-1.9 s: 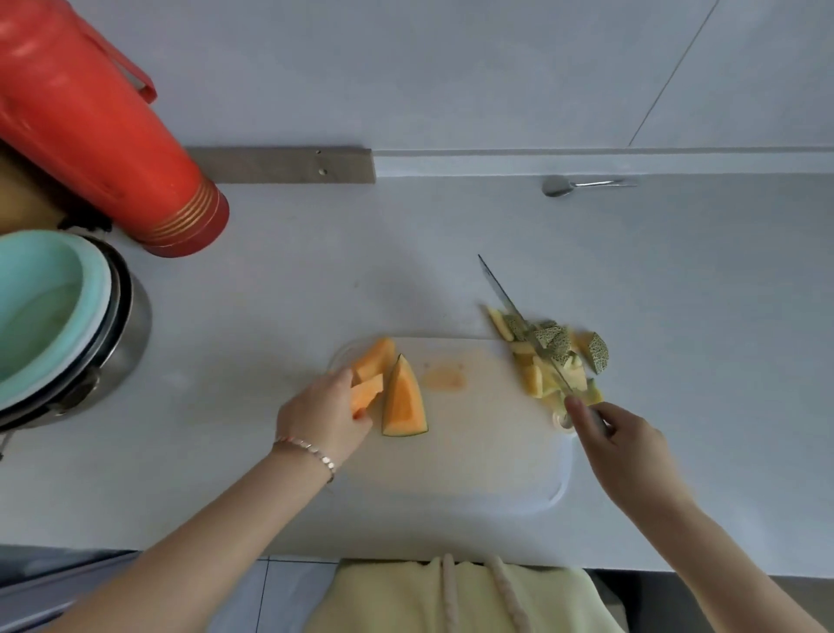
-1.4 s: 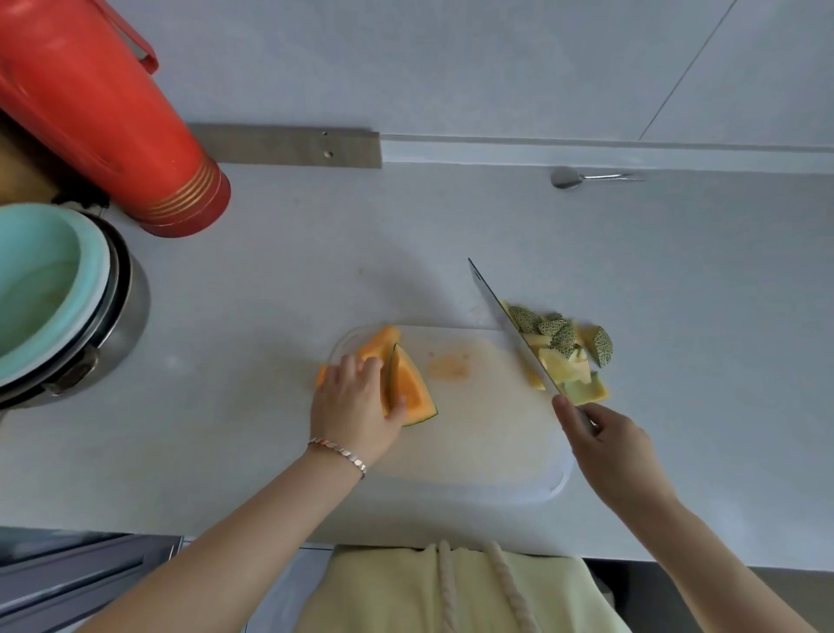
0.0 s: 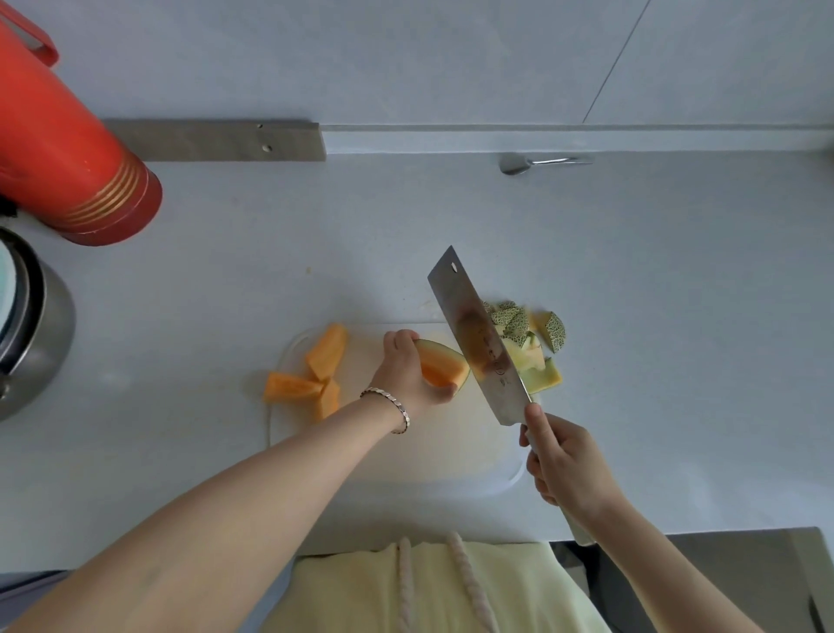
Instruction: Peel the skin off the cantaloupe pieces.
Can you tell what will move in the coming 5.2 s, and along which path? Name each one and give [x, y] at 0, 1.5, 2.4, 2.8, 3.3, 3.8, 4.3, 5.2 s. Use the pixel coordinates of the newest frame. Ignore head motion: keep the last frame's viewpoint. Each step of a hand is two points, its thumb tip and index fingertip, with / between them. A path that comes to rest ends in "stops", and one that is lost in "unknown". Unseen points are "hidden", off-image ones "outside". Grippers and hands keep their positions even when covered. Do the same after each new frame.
steel cleaver: [489, 352] [465, 359] [441, 349] [418, 365] [403, 336] [494, 305] [522, 363] [514, 325]
cantaloupe wedge: [440, 365] [438, 368] [414, 367] [408, 370] [413, 368] [419, 373] stops
green cantaloupe rind piece: hidden hidden hidden [430, 368] [428, 357] [470, 356] [513, 356] [592, 353]
left hand: [454, 384]/[415, 334] [450, 393]/[419, 335] [423, 385]/[399, 350] [422, 378]/[400, 354] [426, 381]/[398, 351] [423, 391]/[412, 345] [516, 348]/[523, 299] [412, 341]/[401, 308]
right hand: [524, 401]/[527, 449] [485, 393]/[482, 444] [477, 406]/[499, 448] [455, 426]/[472, 456] [433, 374]/[459, 413] [518, 349]/[518, 392] [523, 378]/[549, 384] [543, 373]/[559, 422]

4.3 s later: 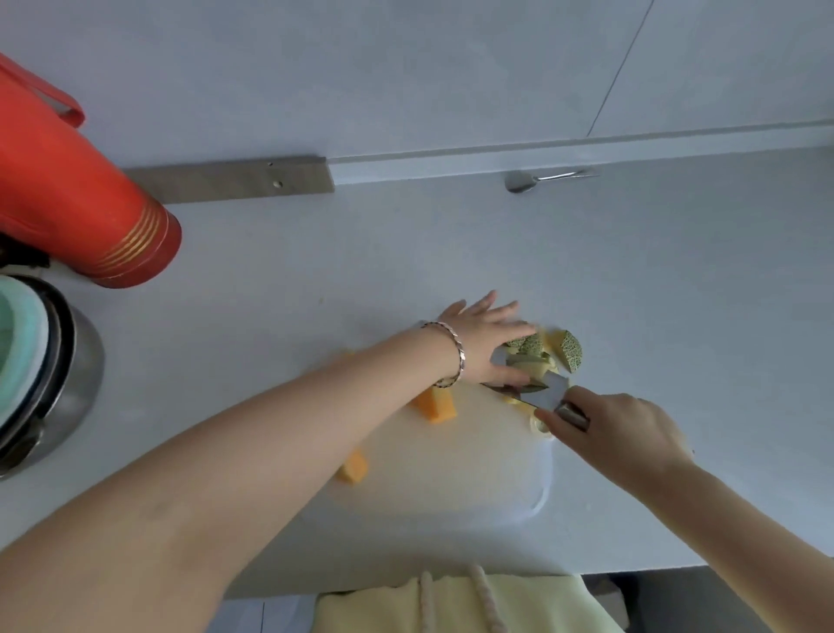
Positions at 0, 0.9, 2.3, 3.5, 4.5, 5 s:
steel cleaver: [537, 389] [526, 349] [421, 353] [450, 366] [502, 353] [515, 379]
cantaloupe wedge: [435, 403] [435, 403] [422, 371] [438, 384] [428, 389] [425, 393]
green cantaloupe rind piece: [528, 380] [611, 373] stops
left hand: [529, 374]/[534, 322] [423, 369]/[411, 336] [416, 402]/[434, 404] [448, 399]/[445, 377] [426, 413]/[428, 373] [423, 418]/[422, 385]
right hand: [537, 405]/[566, 409] [558, 400]/[578, 450] [462, 404]/[492, 444] [481, 419]/[510, 463] [535, 400]/[547, 448] [549, 425]/[565, 474]

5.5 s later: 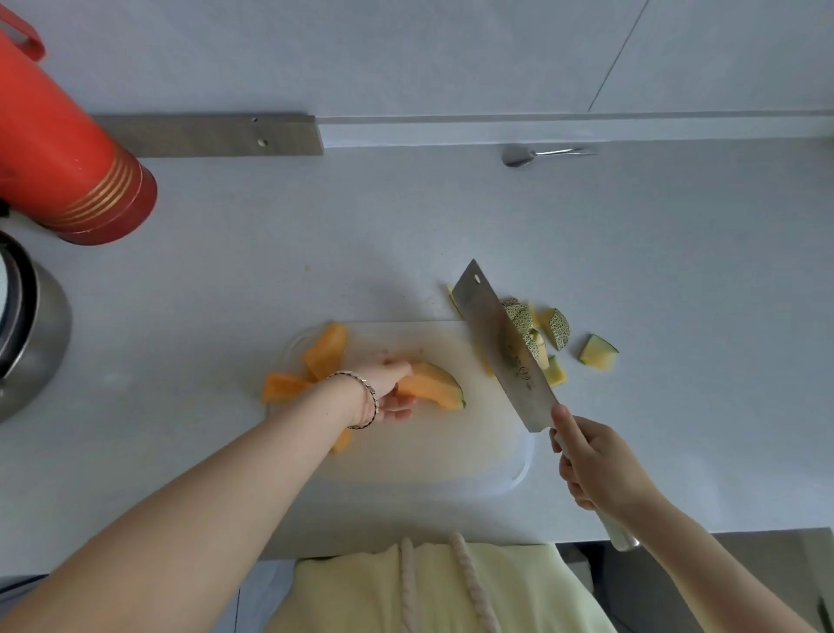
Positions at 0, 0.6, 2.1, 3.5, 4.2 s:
steel cleaver: [511, 359] [466, 366] [455, 373] [455, 361] [496, 340]
cantaloupe wedge: [431, 385] [435, 384] [436, 384] [445, 367] [441, 367]
left hand: [408, 375]/[410, 371] [425, 365]/[414, 364] [422, 365]/[409, 368] [421, 352]/[415, 354] [422, 360]/[409, 353]
right hand: [546, 404]/[562, 453] [518, 402]/[563, 435] [497, 425]/[533, 472] [491, 414]/[522, 458] [523, 387]/[531, 434]

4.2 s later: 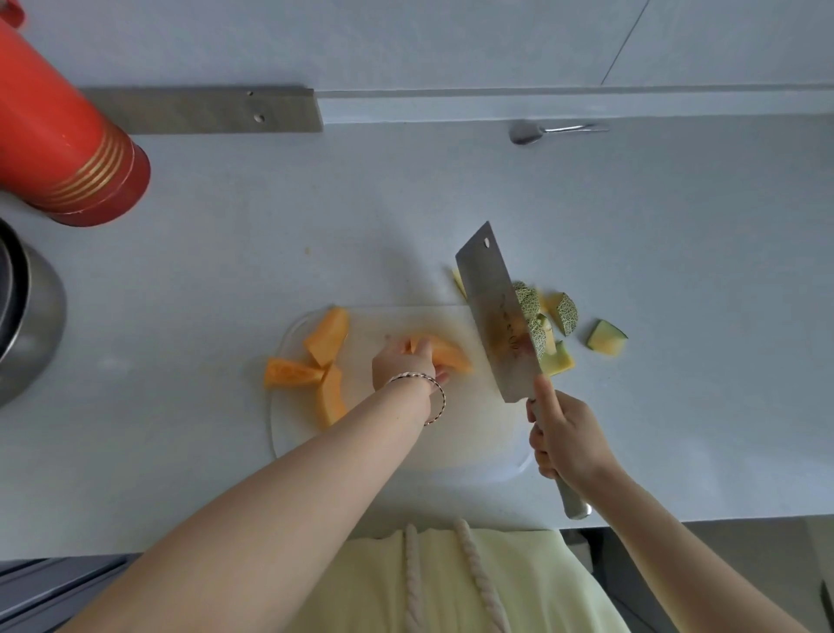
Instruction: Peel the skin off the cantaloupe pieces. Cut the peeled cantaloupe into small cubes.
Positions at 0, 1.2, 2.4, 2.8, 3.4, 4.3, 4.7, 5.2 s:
steel cleaver: [503, 326] [529, 358] [531, 366] [539, 346] [513, 354] [470, 360] [485, 358] [482, 352]
cantaloupe wedge: [446, 354] hidden hidden [430, 344] [405, 353] [408, 374] [400, 358] [412, 353]
thin cantaloupe rind slice: hidden [529, 343] hidden [523, 375] stops
left hand: [427, 346]/[413, 339] [526, 316]/[527, 279] [519, 320]/[507, 254] [406, 255]/[409, 250] [401, 365]/[395, 349] [409, 368]/[384, 360] [402, 349]/[382, 334] [394, 366]/[395, 349]
right hand: [531, 374]/[539, 423] [549, 384]/[586, 396] [605, 384]/[642, 414] [589, 390]/[630, 416] [555, 406]/[564, 453] [506, 399]/[520, 450] [521, 401]/[535, 453] [522, 396]/[536, 448]

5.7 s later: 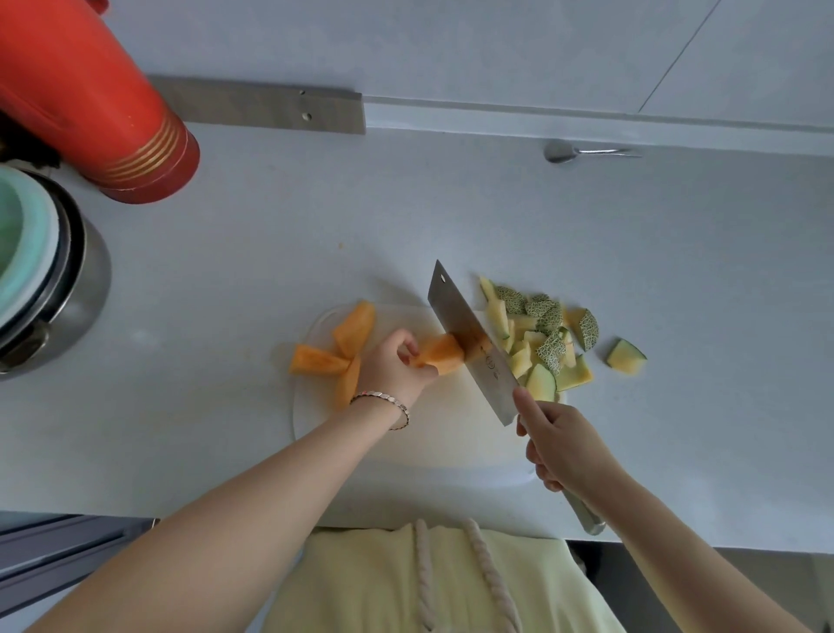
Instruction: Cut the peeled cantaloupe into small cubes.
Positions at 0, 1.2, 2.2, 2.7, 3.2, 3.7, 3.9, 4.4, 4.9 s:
steel cleaver: [480, 355] [445, 340] [458, 351] [446, 326] [448, 338] [436, 345] [435, 325] [443, 339] [432, 355]
cantaloupe wedge: [439, 354] [423, 358] [425, 363] [419, 360] [420, 362] [415, 362] stops
left hand: [427, 371]/[419, 361] [409, 375]/[401, 361] stops
right hand: [510, 387]/[523, 436] [473, 370]/[487, 413] [487, 384]/[501, 434] [472, 363]/[471, 409] [480, 376]/[490, 427] [460, 383]/[472, 428] [459, 363]/[458, 410] [474, 379]/[482, 429] [456, 394]/[474, 439]

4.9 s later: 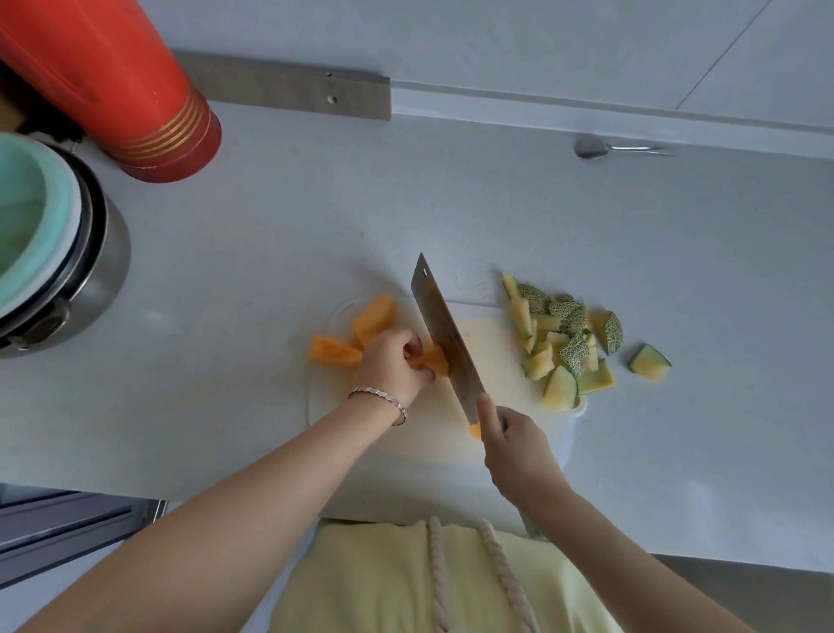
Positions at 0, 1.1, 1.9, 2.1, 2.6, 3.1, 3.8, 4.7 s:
steel cleaver: [453, 352] [455, 354] [461, 338] [459, 345] [439, 339] [458, 334] [460, 354] [449, 327]
right hand: [477, 393]/[493, 439] [481, 393]/[491, 442] [490, 382]/[496, 433] [489, 388]/[497, 441] [461, 381]/[464, 431] [487, 376]/[489, 431] [488, 390]/[490, 447] [479, 374]/[485, 425]

